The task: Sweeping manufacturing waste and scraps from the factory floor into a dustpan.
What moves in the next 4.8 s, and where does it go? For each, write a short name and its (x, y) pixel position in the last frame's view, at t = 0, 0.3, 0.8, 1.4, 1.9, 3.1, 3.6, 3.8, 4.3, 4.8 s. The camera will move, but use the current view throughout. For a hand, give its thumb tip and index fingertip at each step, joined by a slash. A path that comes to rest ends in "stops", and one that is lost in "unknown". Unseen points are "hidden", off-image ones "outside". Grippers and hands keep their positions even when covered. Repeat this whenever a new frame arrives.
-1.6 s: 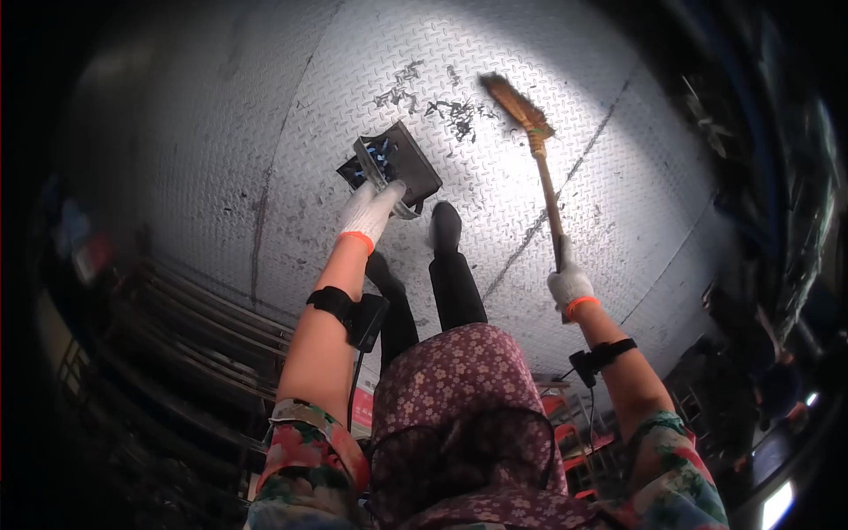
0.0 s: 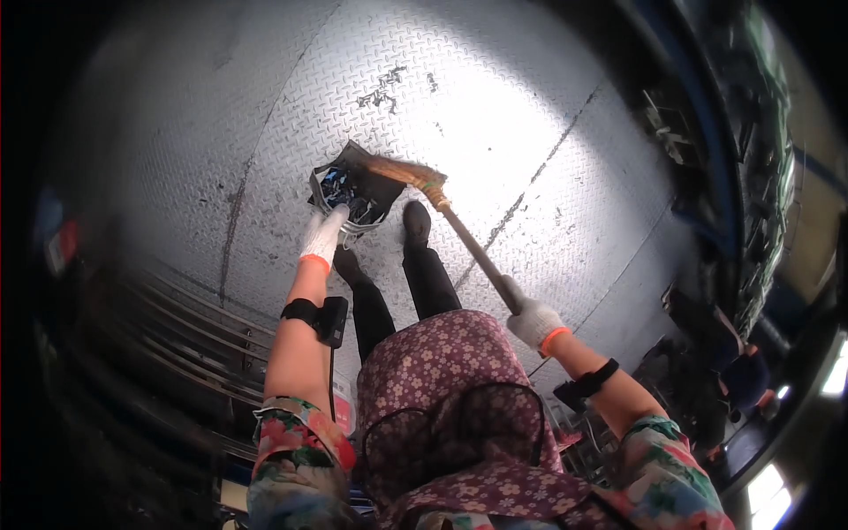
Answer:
black long-handled dustpan: (355, 187) (319, 191) (176, 264) (136, 264) (83, 225) hidden hidden hidden hidden hidden
straw broom with wooden handle: (443, 207) (553, 211) (519, 234) (237, 24) hidden hidden hidden hidden hidden hidden
left hand: (347, 205)/(337, 209) (263, 282)/(269, 283) (180, 367)/(189, 363) (143, 327)/(148, 326) (89, 290)/(90, 284) unknown
right hand: (515, 319)/(512, 277) (594, 333)/(599, 289) (574, 317)/(576, 297) (359, 127)/(387, 118) unknown

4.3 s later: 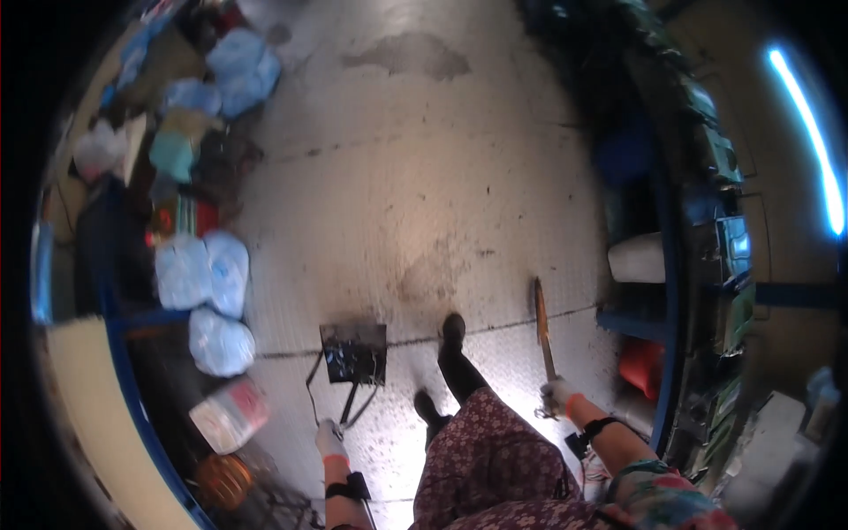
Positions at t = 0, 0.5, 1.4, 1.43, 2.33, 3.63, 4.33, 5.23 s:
black long-handled dustpan: (352, 354) (341, 282) (340, 30) (330, 27) outside outside outside outside
straw broom with wooden handle: (543, 337) (549, 233) (538, 79) (533, 67) outside hidden hidden hidden
left hand: (331, 417)/(332, 425) (312, 243)/(317, 252) (284, 55)/(289, 58) (284, 46)/(291, 46) outside outside outside outside
right hand: (547, 386)/(549, 388) (635, 303)/(636, 302) (598, 92)/(601, 99) (591, 79)/(594, 85) outside outside outside outside

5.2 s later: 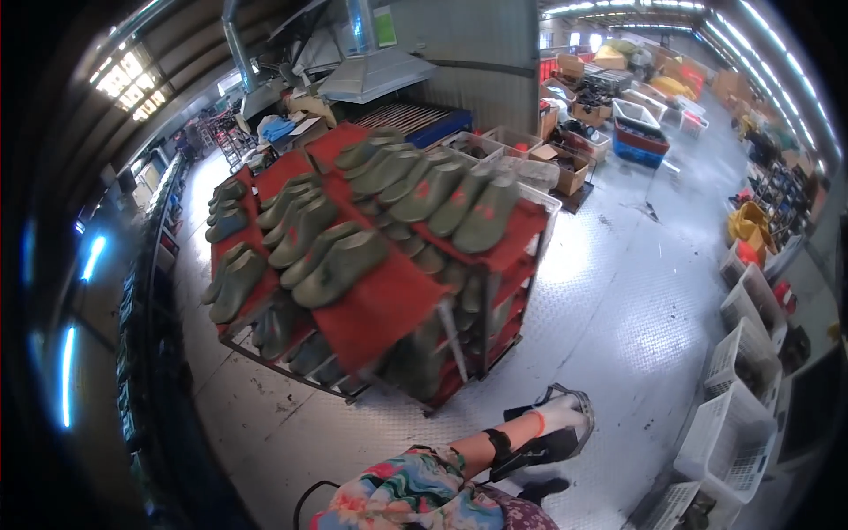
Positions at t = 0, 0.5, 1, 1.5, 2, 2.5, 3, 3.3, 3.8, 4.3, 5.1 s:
black long-handled dustpan: (537, 441) (658, 307) (669, 252) (685, 190) (702, 158) (737, 153) (744, 181) (740, 168) (733, 145) (717, 152) (717, 146)
straw broom with wooden handle: hidden hidden (695, 401) (708, 325) (721, 278) (718, 246) (713, 218) (705, 197) (687, 193) (704, 181) (720, 182)
left hand: (585, 420)/(586, 416) (655, 304)/(651, 306) (658, 238)/(655, 242) (668, 174)/(665, 176) (696, 151)/(694, 153) (744, 165)/(741, 167) (747, 199)/(747, 202) (745, 196)/(745, 199) (739, 151)/(737, 153) (717, 152)/(715, 153) (712, 141)/(709, 142)
right hand: (587, 479)/(593, 478) (683, 403)/(686, 405) (729, 404)/(728, 411) (750, 299)/(747, 307) (748, 249)/(749, 257) (737, 217)/(737, 223) (724, 167)/(721, 169) (712, 149)/(711, 149) (692, 151)/(690, 156) (715, 152)/(716, 159) (735, 165)/(735, 168)

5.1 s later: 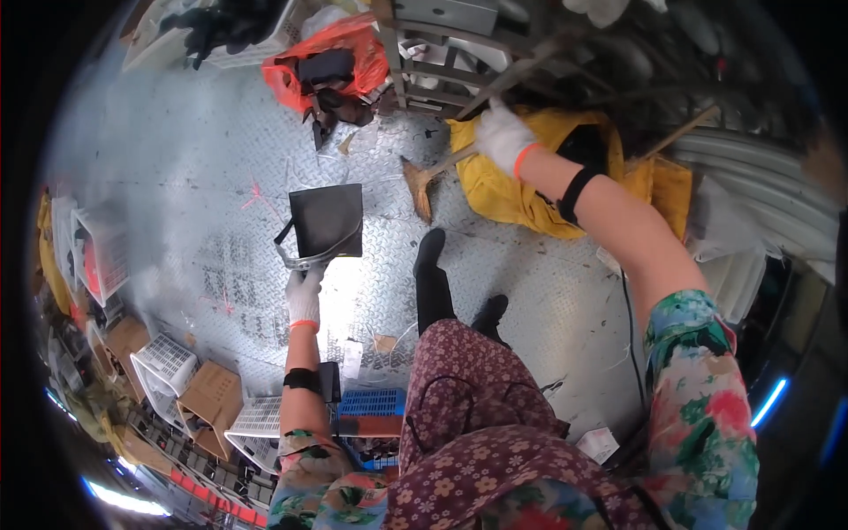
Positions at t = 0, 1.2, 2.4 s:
black long-handled dustpan: (326, 221) (407, 172) (478, 141)
straw broom with wooden handle: (437, 168) (467, 162) (467, 162)
yellow waste sack: (543, 172) (543, 172) (560, 165)
left hand: (317, 264)/(316, 268) (373, 159)/(373, 167) (543, 156)/(524, 135)
right hand: (485, 148)/(487, 144) (555, 358)/(553, 344) (592, 204)/(609, 210)

